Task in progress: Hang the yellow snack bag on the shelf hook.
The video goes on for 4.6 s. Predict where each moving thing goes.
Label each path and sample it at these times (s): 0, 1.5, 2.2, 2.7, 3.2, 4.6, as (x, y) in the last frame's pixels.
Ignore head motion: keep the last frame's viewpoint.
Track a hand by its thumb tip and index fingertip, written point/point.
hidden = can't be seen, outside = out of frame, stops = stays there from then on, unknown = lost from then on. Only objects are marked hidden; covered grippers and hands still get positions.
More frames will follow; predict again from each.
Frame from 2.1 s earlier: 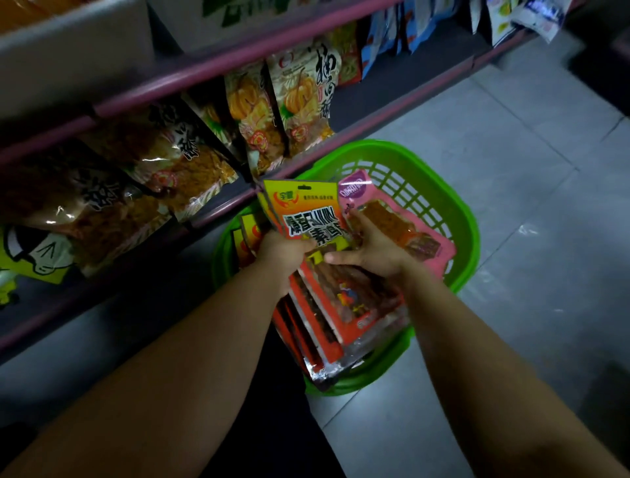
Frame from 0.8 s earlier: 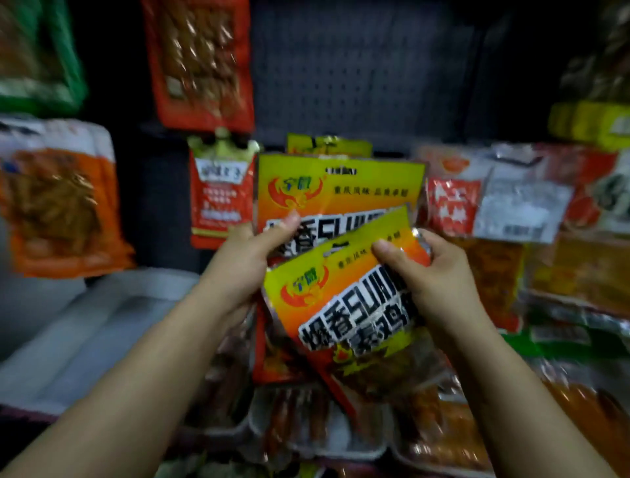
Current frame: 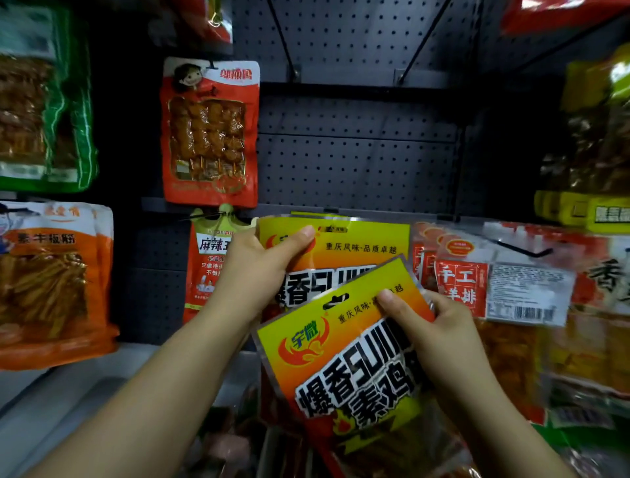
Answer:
yellow snack bag: (330, 276) (328, 257) (313, 244) hidden hidden hidden
yellow snack bag: (366, 384) (349, 330) (322, 332) (322, 311) (316, 312) (331, 274)
left hand: (312, 222)/(312, 219) (303, 244)/(299, 246) (309, 272)/(309, 263) (308, 233)/(305, 228) (291, 257)/(290, 248) (293, 304)/(290, 306)
right hand: (383, 296)/(376, 302) (360, 265)/(361, 275) (355, 272)/(355, 274) (365, 235)/(364, 247) (360, 258)/(362, 275) (355, 326)/(357, 340)

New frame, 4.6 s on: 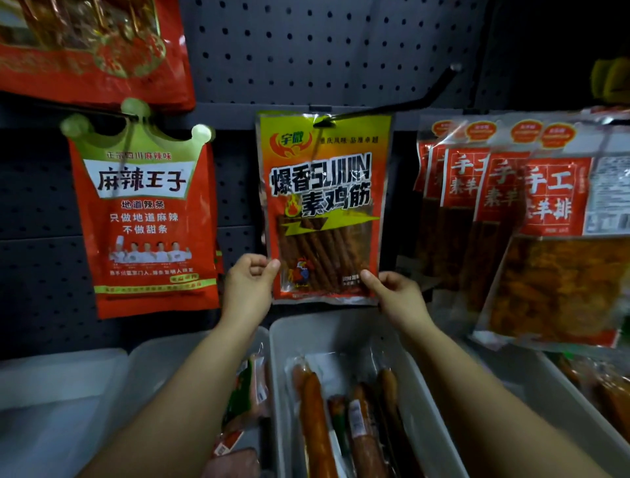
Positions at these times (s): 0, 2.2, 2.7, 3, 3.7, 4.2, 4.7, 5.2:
yellow snack bag: hidden outside outside outside outside outside outside (498, 163)
yellow snack bag: hidden outside outside outside outside outside (574, 447) (480, 374)
left hand: (275, 257)/(270, 260) outside outside outside outside (552, 402)/(531, 373) (412, 113)/(459, 114) (368, 64)/(378, 87)
right hand: (362, 272)/(369, 289) outside outside outside outside outside (625, 272)/(581, 294) (505, 202)/(487, 229)

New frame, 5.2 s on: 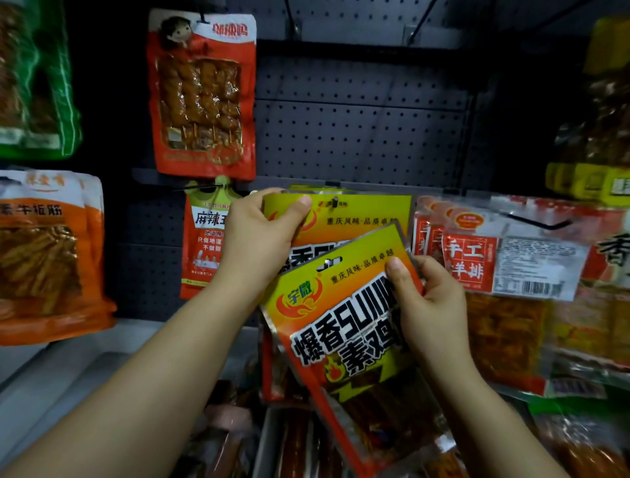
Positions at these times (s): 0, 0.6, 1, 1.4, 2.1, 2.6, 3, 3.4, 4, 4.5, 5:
yellow snack bag: (325, 241) (322, 234) (321, 223) (324, 219) (323, 203) (323, 203) (323, 203) hidden hidden hidden hidden
yellow snack bag: (362, 353) (350, 331) (347, 309) (348, 301) (337, 314) (333, 301) (322, 297) (324, 271) (325, 261) (323, 255) (336, 283)
left hand: (309, 192)/(304, 205) (292, 217)/(287, 226) (300, 206)/(292, 216) (302, 206)/(294, 215) (311, 216)/(304, 220) (318, 186)/(305, 187) (297, 231)/(272, 198) (296, 233)/(293, 236) (301, 228)/(294, 234) (292, 293)/(286, 290) (330, 393)/(325, 385)
right hand: (391, 259)/(384, 273) (379, 247)/(378, 271) (368, 231)/(366, 243) (371, 229)/(376, 230) (378, 232)/(375, 244) (383, 205)/(378, 222) (374, 238)/(373, 254) (369, 230)/(370, 240) (365, 219)/(373, 225) (352, 311)/(354, 324) (412, 431)/(415, 435)

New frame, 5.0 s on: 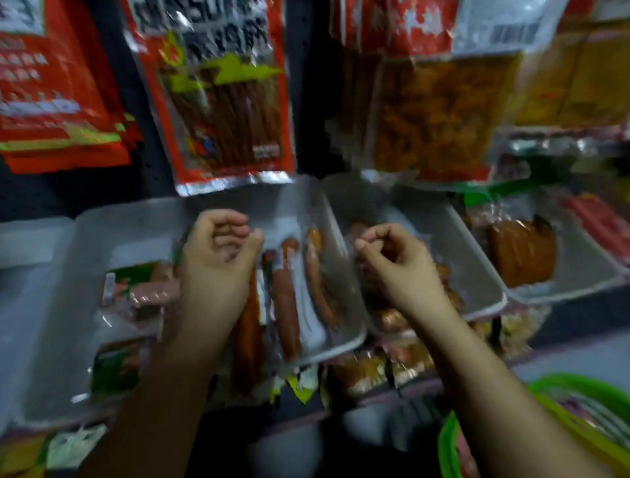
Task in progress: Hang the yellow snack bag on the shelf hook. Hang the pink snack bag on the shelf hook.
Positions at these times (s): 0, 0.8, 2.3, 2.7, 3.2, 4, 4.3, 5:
yellow snack bag: hidden (527, 467) (462, 362) (460, 329) (356, 198) (210, 20) outside outside
pink snack bag: hidden outside outside (621, 453) (509, 349) (251, 159) (239, 138) (245, 145)
left hand: (258, 229)/(247, 220) (523, 468)/(516, 458) (491, 388)/(490, 390) (486, 371)/(485, 365) (392, 255)/(395, 257) outside outside outside
right hand: (355, 242)/(359, 244) outside (572, 463)/(608, 458) outside (485, 249)/(498, 261) (284, 52)/(266, 60) outside (280, 25)/(267, 33)

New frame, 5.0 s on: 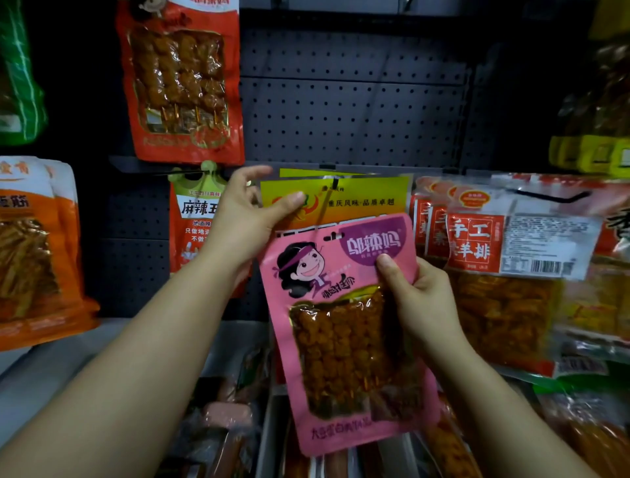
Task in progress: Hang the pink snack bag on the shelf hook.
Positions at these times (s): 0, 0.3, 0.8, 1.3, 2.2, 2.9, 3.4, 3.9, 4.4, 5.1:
yellow snack bag: (337, 207) (331, 202) (327, 198) (341, 225) stops
pink snack bag: (349, 333) (342, 306) (336, 296) (365, 315) (238, 16) outside outside outside (264, 31) (270, 61)
left hand: (300, 192)/(276, 169) (280, 211)/(275, 208) (286, 199)/(280, 200) (303, 237)/(286, 223) outside outside outside outside (227, 21)/(228, 25) (230, 42)/(213, 56)
right hand: (380, 255)/(371, 258) (367, 237)/(359, 242) (359, 230)/(355, 240) (384, 249)/(396, 237) outside/(356, 17) outside outside outside outside/(302, 2) (315, 46)/(318, 51)

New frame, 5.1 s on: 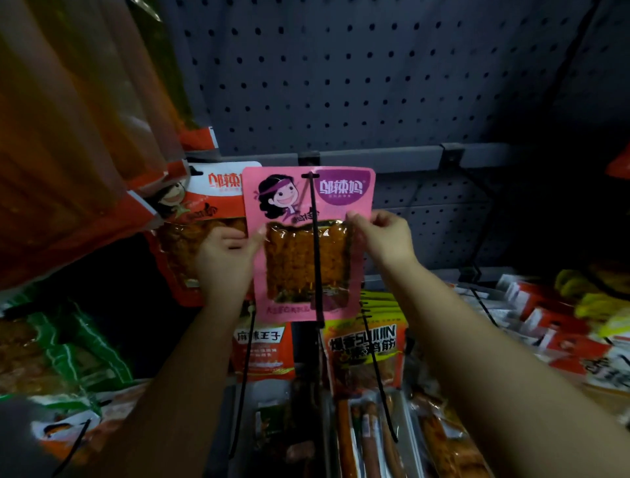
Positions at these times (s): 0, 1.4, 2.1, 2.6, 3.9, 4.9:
pink snack bag: (307, 244) hidden hidden hidden (310, 227) (310, 227)
pink snack bag: hidden hidden outside outside (261, 456) (246, 404)
pink snack bag: hidden outside outside outside outside (380, 477)
left hand: (262, 225)/(245, 236) outside outside outside (263, 363)/(276, 350) (248, 321)/(264, 337)
right hand: (348, 210)/(353, 223) outside outside outside (471, 400)/(489, 384) (412, 364)/(422, 347)

